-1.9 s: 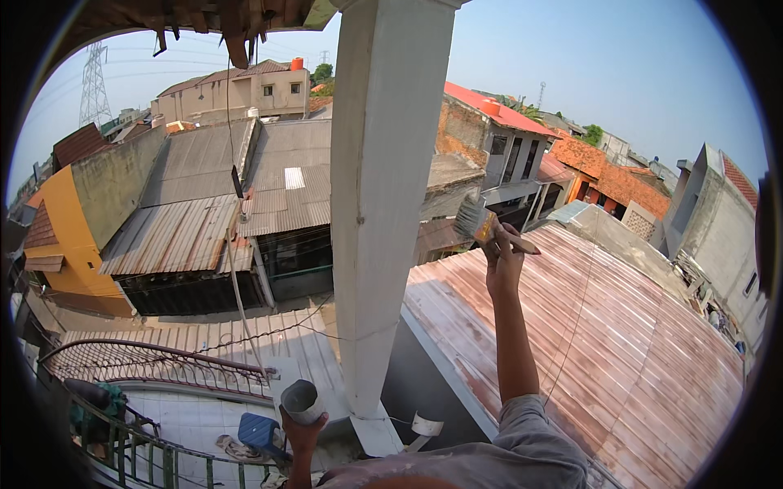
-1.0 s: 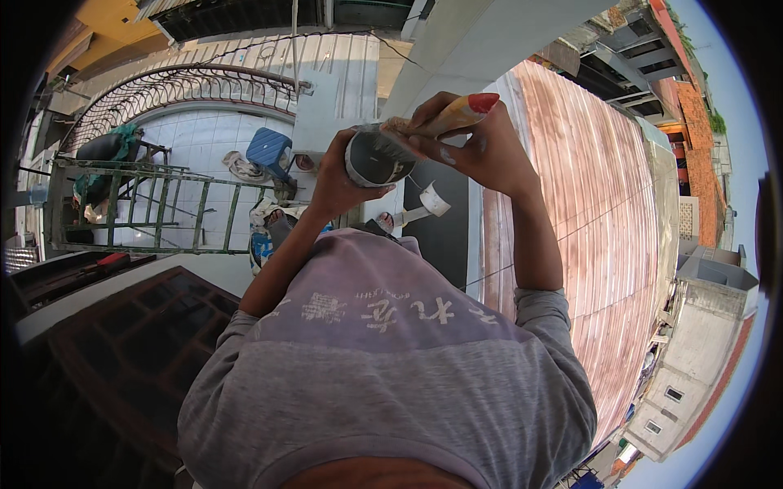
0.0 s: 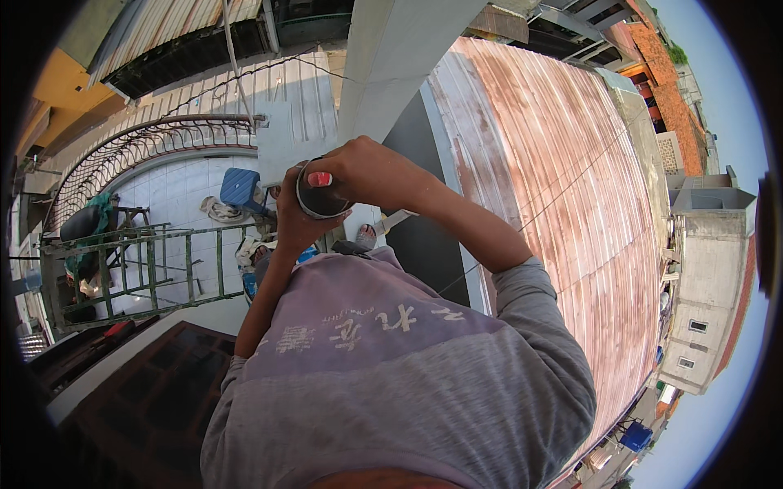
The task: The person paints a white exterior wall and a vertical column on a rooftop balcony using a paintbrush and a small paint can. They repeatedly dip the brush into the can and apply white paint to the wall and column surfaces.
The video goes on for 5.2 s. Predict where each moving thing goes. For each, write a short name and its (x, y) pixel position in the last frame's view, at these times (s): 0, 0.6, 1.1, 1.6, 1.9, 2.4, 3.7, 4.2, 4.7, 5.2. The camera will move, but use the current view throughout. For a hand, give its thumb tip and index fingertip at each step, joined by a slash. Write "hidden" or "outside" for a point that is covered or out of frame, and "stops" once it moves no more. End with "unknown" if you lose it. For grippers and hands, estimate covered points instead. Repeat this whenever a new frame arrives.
red-tipped wooden paintbrush: (321, 181) (323, 176) (319, 155) (375, 112) (372, 122) (401, 117) hidden hidden hidden hidden
small paint can: (322, 192) (324, 186) (315, 181) (323, 158) (312, 161) (326, 143) (308, 138) (305, 136) (299, 139) (299, 134)
left hand: (350, 213)/(316, 168) (351, 207)/(313, 163) (343, 205)/(303, 163) (341, 181)/(293, 146) (337, 182)/(291, 148) (351, 169)/(314, 132) (335, 162)/(296, 133) (331, 158)/(293, 130) (325, 160)/(288, 134) (323, 155)/(285, 132)
right hand: (335, 188)/(312, 176) (334, 184)/(303, 177) (326, 171)/(315, 163) (373, 102)/(380, 97) (365, 117)/(376, 106) (401, 107)/(410, 103) unknown

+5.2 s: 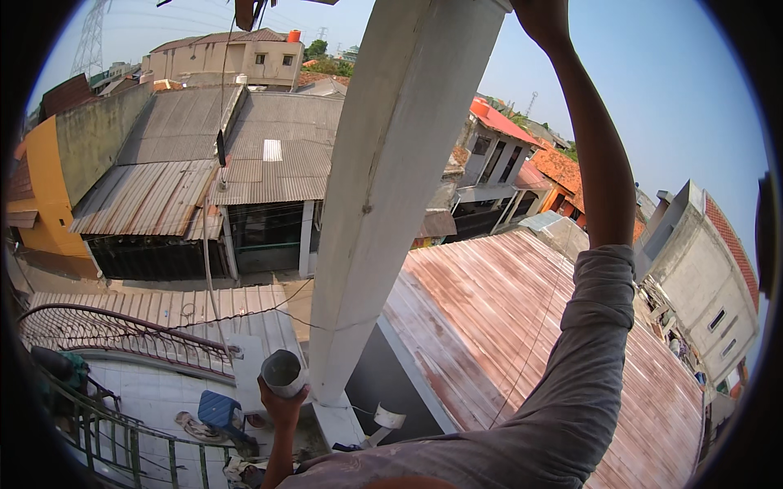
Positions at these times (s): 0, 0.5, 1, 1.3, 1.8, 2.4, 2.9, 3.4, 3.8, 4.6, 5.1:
red-tipped wooden paintbrush: (430, 95) (418, 125) (413, 199) (475, 83) (421, 231) (521, 38) (529, 23) (486, 81) (477, 87) (402, 254) (406, 233)
small paint can: (284, 373) (287, 375) (282, 376) (286, 375) (293, 375) (291, 379) (291, 377) (281, 377) (279, 382) (274, 385) (280, 381)
left hand: (306, 388)/(272, 370) (310, 391)/(275, 371) (305, 391)/(270, 374) (309, 390)/(275, 372) (314, 392)/(282, 371) (313, 394)/(278, 375) (313, 393)/(279, 374) (303, 391)/(269, 376) (302, 395)/(268, 379) (297, 399)/(264, 385) (301, 394)/(260, 381)
right hand: outside (416, 135)/(409, 129) (415, 212)/(405, 202) (473, 91)/(467, 85) (422, 244)/(419, 240) (507, 37)/(504, 22) (519, 23)/(509, 6) (482, 89)/(480, 90) (478, 99)/(473, 86) (399, 260)/(400, 258) (444, 114)/(438, 105)

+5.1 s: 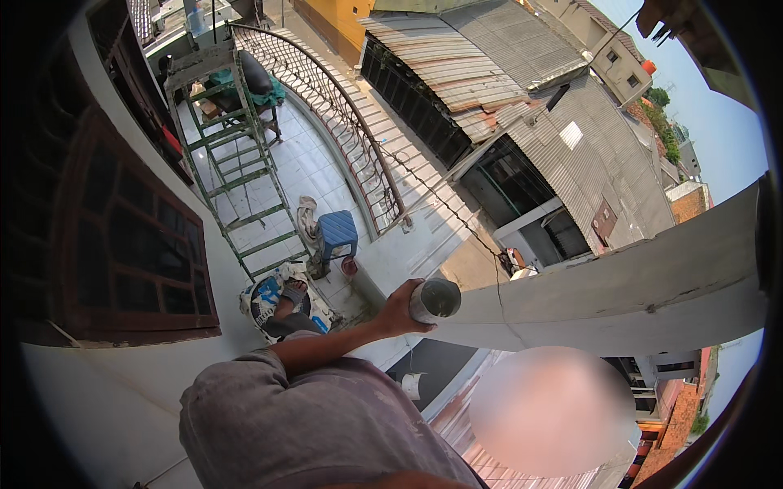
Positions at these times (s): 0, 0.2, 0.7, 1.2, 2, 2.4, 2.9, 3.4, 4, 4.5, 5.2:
red-tipped wooden paintbrush: (633, 352) (639, 348) hidden (610, 352) (474, 365) (498, 369) (465, 336) (441, 333) (434, 335) (495, 352) (605, 355)
small paint can: (436, 301) (433, 293) (424, 289) (429, 296) (421, 297) (434, 335) (426, 328) (423, 329) (421, 335) (439, 331) (450, 340)
left hand: (433, 326)/(424, 282) (432, 320)/(420, 275) (424, 317)/(420, 280) (427, 323)/(426, 283) (415, 323)/(420, 283) (424, 359)/(436, 314) (416, 351)/(430, 305) (415, 353)/(429, 306) (415, 357)/(429, 312) (433, 355)/(445, 313) (442, 366)/(456, 327)
right hand: (731, 317)/(734, 305) (618, 350)/(621, 340) unknown

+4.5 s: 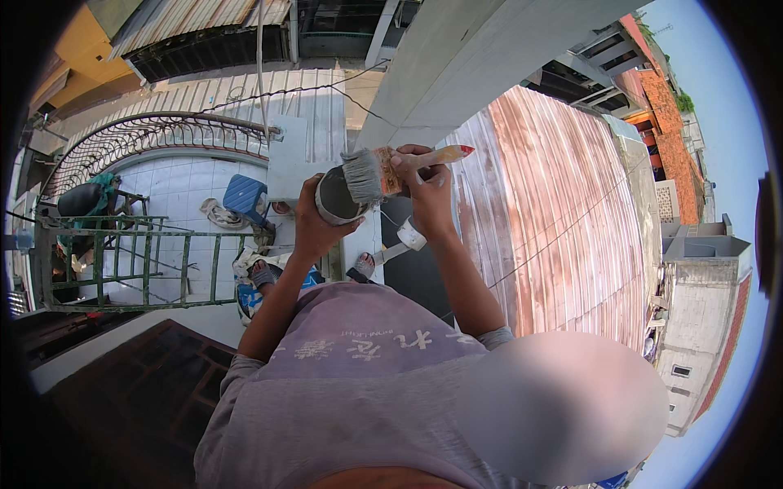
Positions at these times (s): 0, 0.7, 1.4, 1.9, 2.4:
red-tipped wooden paintbrush: (404, 166) (519, 78) (485, 70) (512, 76) (537, 82)
small paint can: (343, 197) (360, 193) (327, 192) (319, 187) (325, 191)
left hand: (362, 219)/(330, 177) (380, 219)/(354, 178) (348, 215)/(316, 183) (342, 210)/(306, 178) (348, 216)/(314, 181)
right hand: (395, 161)/(397, 154) (508, 92)/(519, 70) (482, 79)/(468, 57) unknown

